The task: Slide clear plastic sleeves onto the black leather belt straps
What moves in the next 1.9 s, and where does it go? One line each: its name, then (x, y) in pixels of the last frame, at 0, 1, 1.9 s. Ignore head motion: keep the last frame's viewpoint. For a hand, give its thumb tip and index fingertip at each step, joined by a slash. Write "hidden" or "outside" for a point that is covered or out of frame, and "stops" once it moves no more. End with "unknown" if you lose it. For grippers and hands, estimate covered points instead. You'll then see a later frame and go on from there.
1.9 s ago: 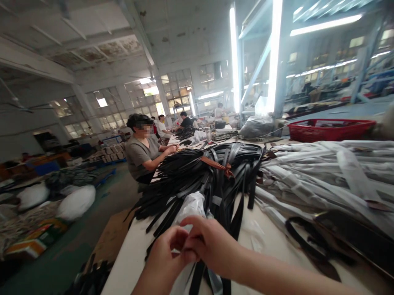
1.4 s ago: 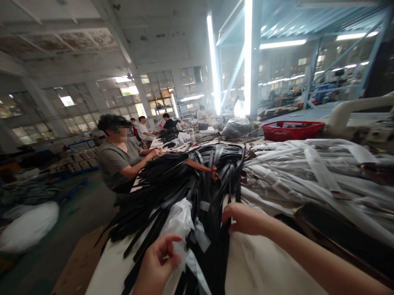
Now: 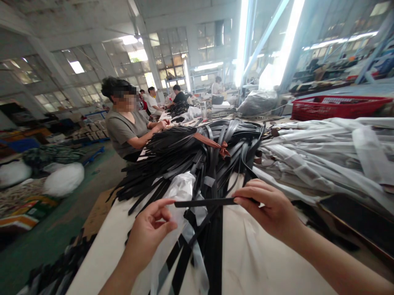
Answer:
black leather strap: (234, 201) (219, 219) (176, 258)
clear plastic sleeve: (161, 258) (179, 259) hidden
left hand: (178, 219)/(174, 203) (189, 233)/(192, 217) unknown
right hand: (238, 199)/(234, 200) (228, 212)/(230, 216) (191, 252)/(202, 247)

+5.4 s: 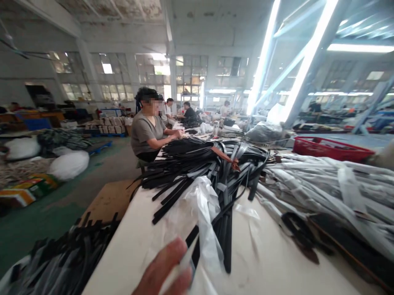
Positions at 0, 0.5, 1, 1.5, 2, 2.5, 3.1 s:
black leather strap: hidden hidden (234, 196) (237, 200) (249, 199) (245, 202) (245, 213)
clear plastic sleeve: hidden hidden (185, 228) (219, 220) (230, 229) (221, 234) (208, 239)

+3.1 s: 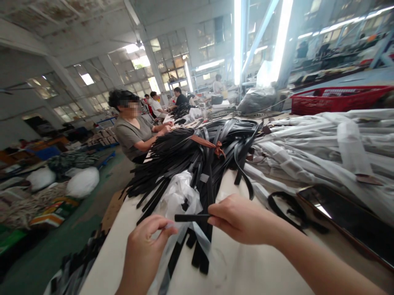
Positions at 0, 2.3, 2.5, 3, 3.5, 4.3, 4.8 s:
black leather strap: (206, 218) (236, 212) (236, 213) (241, 215) (226, 218) (198, 224) (163, 285)
clear plastic sleeve: (164, 258) (188, 251) (176, 265) (95, 213) outside outside outside
left hand: (176, 225)/(172, 229) (188, 242)/(186, 212) (199, 205)/(189, 219) unknown
right hand: (211, 222)/(224, 226) (198, 257)/(199, 252) (204, 275)/(209, 276) (212, 281)/(210, 283) (201, 251)/(204, 259) (152, 253)/(154, 255) (180, 271)/(191, 271)

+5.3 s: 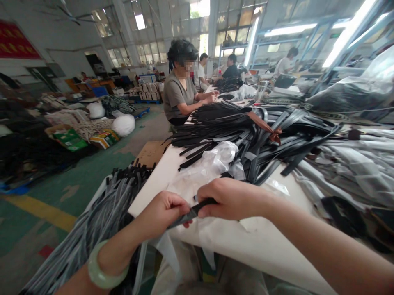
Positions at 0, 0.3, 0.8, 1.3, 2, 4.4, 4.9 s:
black leather strap: (198, 208) (194, 195) (186, 190) (182, 188) (191, 178) hidden hidden
clear plastic sleeve: (182, 220) (151, 253) (148, 240) (147, 224) (173, 183) hidden hidden
left hand: (187, 209)/(188, 224) (184, 199)/(185, 209) (181, 197)/(178, 193) (178, 199)/(173, 180) (192, 180)/(190, 168) unknown
right hand: (205, 207)/(216, 209) (207, 182)/(216, 189) (195, 181)/(211, 188) (191, 183)/(202, 192) (192, 181)/(193, 182) (203, 167)/(203, 151) (204, 165)/(205, 148)

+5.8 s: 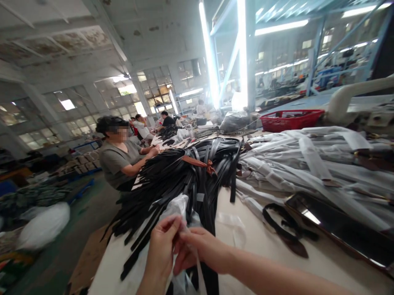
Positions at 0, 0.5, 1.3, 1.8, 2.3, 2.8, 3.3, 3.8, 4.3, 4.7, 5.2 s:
clear plastic sleeve: (180, 266) (175, 258) (183, 275) (181, 275) (180, 264) (182, 261) (189, 260) (194, 253) (195, 253) (199, 255) (199, 259)
black leather strap: hidden hidden (207, 202) (203, 204) (203, 204) (203, 206) (202, 210) (203, 212) (198, 215) (202, 216) (208, 218)
left hand: (183, 219)/(181, 221) (178, 227)/(171, 219) (193, 248)/(187, 224) (190, 247)/(185, 223) (188, 246)/(186, 224) (188, 237)/(185, 225) (194, 242)/(186, 221) (196, 242)/(188, 224) (195, 240)/(183, 220) (198, 251)/(185, 222) (200, 255)/(187, 223)
right hand: (181, 226)/(178, 248) (190, 231)/(202, 241) (199, 208)/(205, 218) (194, 219)/(200, 228) (195, 212)/(204, 223) (192, 223)/(198, 231) (197, 204)/(196, 213) (196, 203)/(196, 215) (193, 213)/(195, 223) (197, 203)/(201, 211) (201, 199)/(199, 205)

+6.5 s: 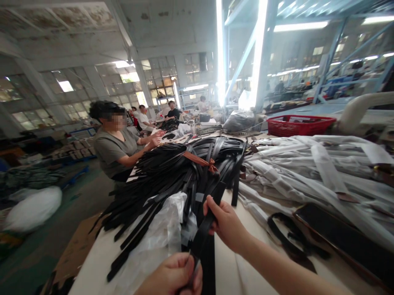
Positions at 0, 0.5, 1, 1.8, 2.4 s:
clear plastic sleeve: (190, 277) (196, 275) (187, 278) outside outside
black leather strap: (204, 228) (210, 230) (200, 231) (193, 257) (187, 275)
left hand: (198, 258)/(196, 289) (193, 246)/(204, 287) (195, 245)/(204, 265) (196, 245)/(206, 261) (191, 237)/(199, 259)
right hand: (208, 197)/(205, 214) (211, 197)/(212, 215) (206, 201)/(204, 211) (194, 232)/(193, 232) (192, 228)/(200, 239)

